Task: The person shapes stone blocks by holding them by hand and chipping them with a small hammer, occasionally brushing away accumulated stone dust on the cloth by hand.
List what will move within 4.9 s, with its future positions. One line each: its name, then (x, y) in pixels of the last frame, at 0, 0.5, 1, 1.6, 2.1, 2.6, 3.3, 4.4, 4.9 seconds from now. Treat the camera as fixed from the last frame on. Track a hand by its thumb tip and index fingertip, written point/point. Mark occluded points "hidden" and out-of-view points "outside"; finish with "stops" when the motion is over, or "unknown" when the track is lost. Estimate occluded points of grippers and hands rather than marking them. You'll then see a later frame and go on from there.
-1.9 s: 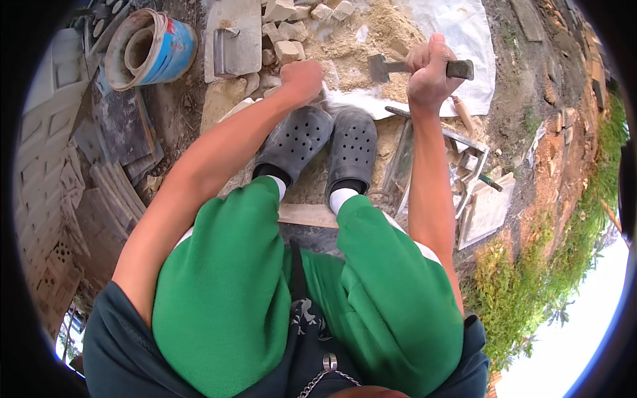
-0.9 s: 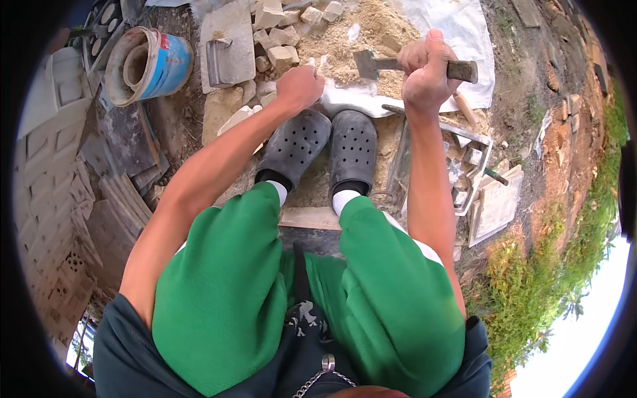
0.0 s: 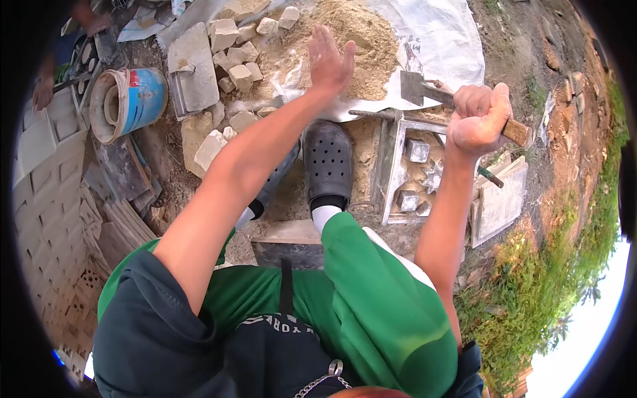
small hammer with wooden handle: (450, 99) (446, 105) (440, 103) (445, 108) (450, 112) (447, 110) (444, 108) (336, 95) (291, 75)
left hand: (352, 46)/(316, 29) (328, 48)/(283, 41) (351, 59)/(309, 57) (367, 52)/(333, 51) (348, 81)/(329, 64) (361, 53)/(356, 29) (401, 26)/(404, 8) (299, 75)/(291, 73) (299, 87)/(296, 75)
right hand: (502, 88)/(484, 118) (503, 96)/(487, 125) (506, 96)/(485, 126) (504, 99)/(486, 129) (504, 102)/(486, 131) (494, 95)/(480, 125) (489, 89)/(475, 121) (362, 55)/(361, 96) (333, 7)/(333, 69)

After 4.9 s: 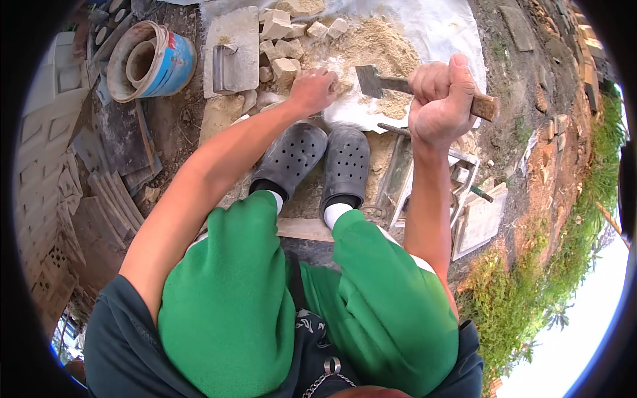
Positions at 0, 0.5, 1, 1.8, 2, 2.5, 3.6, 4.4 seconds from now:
small hammer with wooden handle: (408, 88) (393, 82) (377, 81) (378, 82) (391, 77) (384, 72) (389, 71) (392, 75)
right hand: (456, 60)/(439, 95) (423, 55)/(407, 86) (402, 53)/(393, 81) (399, 57)/(386, 83) (420, 44)/(406, 75) (406, 38)/(390, 68) (417, 35)/(407, 69) (420, 39)/(404, 70)

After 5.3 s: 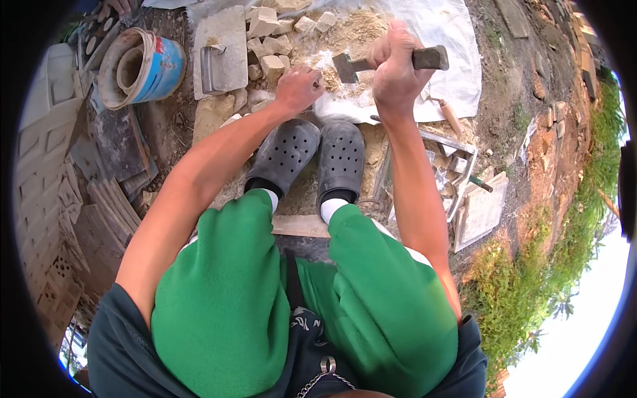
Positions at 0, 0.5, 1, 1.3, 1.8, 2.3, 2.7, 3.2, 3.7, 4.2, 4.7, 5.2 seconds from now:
small hammer with wooden handle: (375, 64) (379, 66) (357, 74) (372, 64) (352, 66) (348, 67) (366, 55) (352, 63) (358, 64) (361, 57) (371, 58) (356, 63)
left hand: (322, 87)/(317, 79) (326, 84)/(323, 76) (324, 82)/(321, 78) (324, 81)/(323, 78) (321, 80)/(318, 80) (321, 81)/(320, 80) (319, 78)/(318, 78) (322, 80)/(318, 79) (321, 78)/(320, 75) stops
right hand: (395, 25)/(382, 57) (404, 31)/(389, 64) (368, 38)/(359, 66) (396, 28)/(381, 60) (369, 37)/(358, 67) (366, 38)/(358, 66) (414, 19)/(402, 58) (374, 29)/(366, 61) (392, 29)/(381, 59) (378, 12)/(371, 45) (394, 11)/(381, 46) (365, 27)/(361, 53)

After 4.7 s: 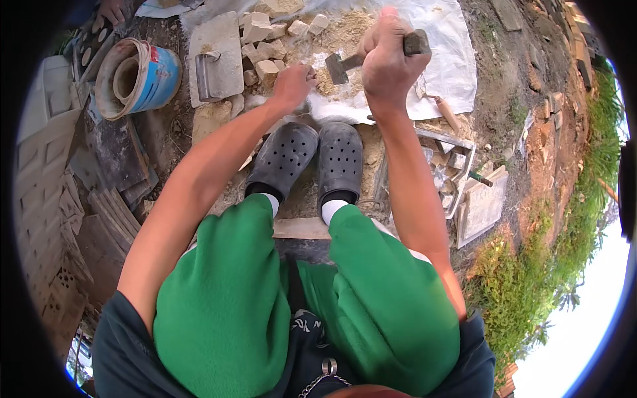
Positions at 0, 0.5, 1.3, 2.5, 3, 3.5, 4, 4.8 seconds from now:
small hammer with wooden handle: (364, 59) (350, 65) (348, 68) (345, 66) (357, 62) (356, 62) (337, 70) (373, 68)
right hand: (384, 11)/(373, 46) (357, 28)/(354, 54) (360, 31)/(354, 60) (358, 29)/(350, 59) (377, 23)/(369, 56) (383, 22)/(368, 58) (350, 36)/(344, 67) (403, 36)/(392, 69)

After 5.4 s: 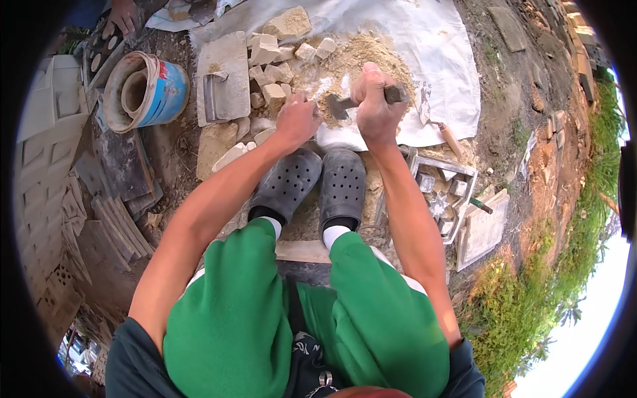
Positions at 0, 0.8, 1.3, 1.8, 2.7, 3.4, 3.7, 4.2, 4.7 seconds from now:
small hammer with wooden handle: (358, 101) (376, 100) (361, 105) (354, 98) (356, 97) (352, 106) (355, 106) (348, 98) (400, 109)
left hand: (320, 118)/(313, 111) (324, 107)/(322, 106) (326, 117)/(320, 109) (324, 121)/(320, 117) (319, 115)/(317, 107) (319, 108)/(318, 105) (319, 108)/(318, 107) (319, 117)/(314, 103) (325, 121)/(316, 95)
right hand: (368, 67)/(361, 96) (407, 70)/(394, 103) (388, 76)/(376, 109) (380, 68)/(367, 99) (376, 62)/(365, 96) (363, 71)/(354, 101) (371, 74)/(363, 106) (361, 60)/(355, 93) (442, 79)/(432, 113)

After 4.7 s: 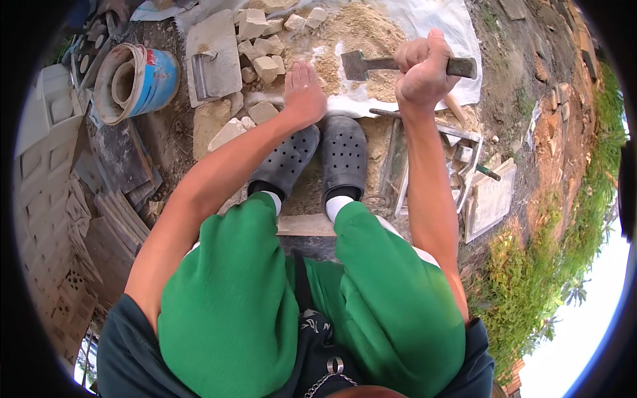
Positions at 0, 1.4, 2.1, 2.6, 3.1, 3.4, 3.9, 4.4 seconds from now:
small hammer with wooden handle: (394, 65) (445, 86) (434, 87) (415, 86) (397, 88) (385, 83) (389, 81) (391, 84)
beige stone block: (266, 69) (266, 69) (266, 69) (266, 69) (259, 71) (280, 58) (317, 73) (319, 73)
left hand: (320, 90)/(309, 64) (385, 81)/(350, 61) (360, 55)/(322, 39) (315, 58)/(312, 51) (263, 78)/(261, 60) (274, 62)/(274, 50) (319, 84)/(307, 68) (305, 95)/(299, 96)
right hand: (437, 32)/(429, 67) (496, 80)/(483, 108) (487, 76)/(474, 104) (458, 65)/(451, 93) (433, 59)/(424, 88) (402, 49)/(399, 78) (410, 47)/(408, 78) (408, 50)/(406, 82)

